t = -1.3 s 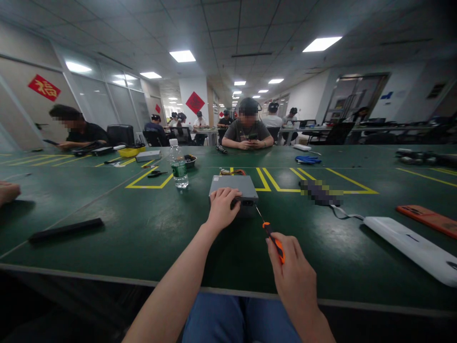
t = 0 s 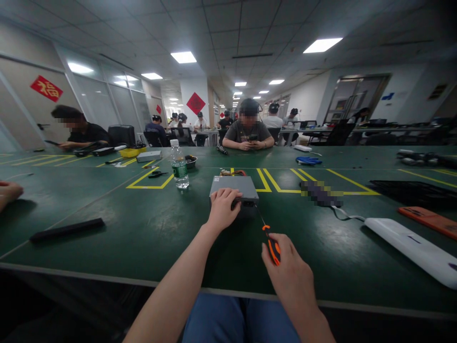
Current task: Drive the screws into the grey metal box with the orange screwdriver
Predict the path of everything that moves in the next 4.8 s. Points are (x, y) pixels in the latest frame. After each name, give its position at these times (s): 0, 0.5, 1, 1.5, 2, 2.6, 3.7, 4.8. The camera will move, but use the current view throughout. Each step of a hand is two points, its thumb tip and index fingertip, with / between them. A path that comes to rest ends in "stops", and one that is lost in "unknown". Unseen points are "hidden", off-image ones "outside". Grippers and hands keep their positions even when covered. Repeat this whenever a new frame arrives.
orange and black screwdriver: (268, 236) (266, 236) (261, 240) (254, 235) (250, 236) (250, 234) (242, 234) (241, 234)
left hand: (238, 203)/(242, 196) (239, 203)/(243, 196) (238, 203)/(242, 197) (238, 203)/(243, 197) (241, 211)/(246, 200) (242, 208)/(243, 208) (238, 202)/(244, 195) (238, 203)/(242, 194)
right hand: (268, 243)/(270, 239) (265, 237)/(268, 243) (263, 239)/(264, 250) (254, 232)/(255, 241) (251, 234)/(248, 237) (250, 254)/(245, 235) (243, 265)/(234, 255) (242, 265)/(237, 251)

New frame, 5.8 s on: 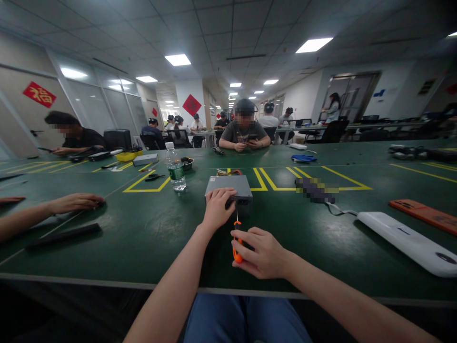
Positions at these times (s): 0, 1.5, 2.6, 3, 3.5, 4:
right hand: (237, 264)/(233, 248) (239, 263)/(239, 255) (238, 267)/(231, 248) (239, 266)/(236, 251) (239, 267)/(235, 249) (239, 268)/(232, 245)

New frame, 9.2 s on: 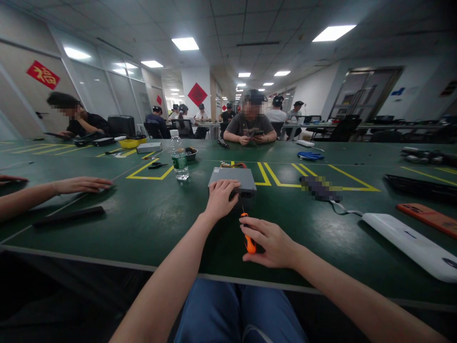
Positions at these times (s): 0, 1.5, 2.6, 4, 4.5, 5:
orange and black screwdriver: (246, 224) (247, 225) (244, 226) (248, 223) (263, 223) (261, 223)
right hand: (245, 260)/(241, 232) (247, 258)/(245, 231) (244, 258)/(240, 236) (247, 248)/(244, 230) (263, 240)/(259, 230) (263, 247)/(257, 228)

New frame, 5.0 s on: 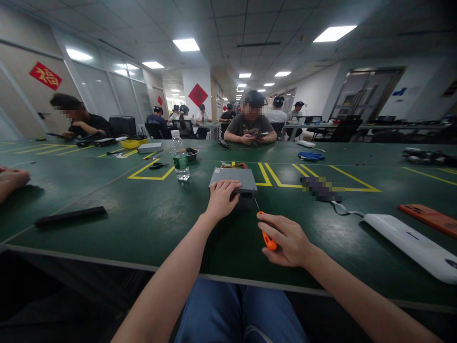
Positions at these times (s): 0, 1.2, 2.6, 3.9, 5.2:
orange and black screwdriver: (262, 223) (259, 222) (258, 223) (260, 224) (252, 225)
right hand: (264, 247)/(258, 228) (263, 250)/(254, 235) (260, 254)/(256, 231) (259, 250)/(259, 231) (255, 255)/(251, 236)

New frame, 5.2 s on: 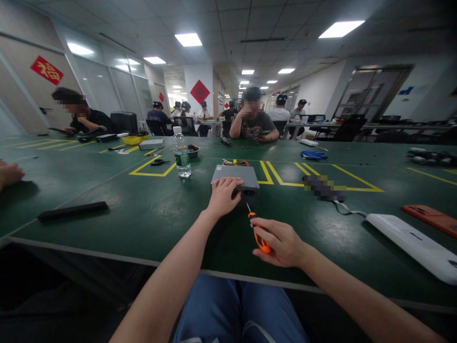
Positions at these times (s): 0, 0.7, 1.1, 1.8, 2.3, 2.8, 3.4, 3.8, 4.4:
right hand: (257, 252)/(253, 234) (253, 246)/(250, 228) (245, 253)/(242, 237) (248, 252)/(247, 236) (249, 251)/(246, 235) (250, 251)/(244, 234) (251, 248)/(241, 237) (251, 247)/(247, 235) (250, 248)/(242, 233)

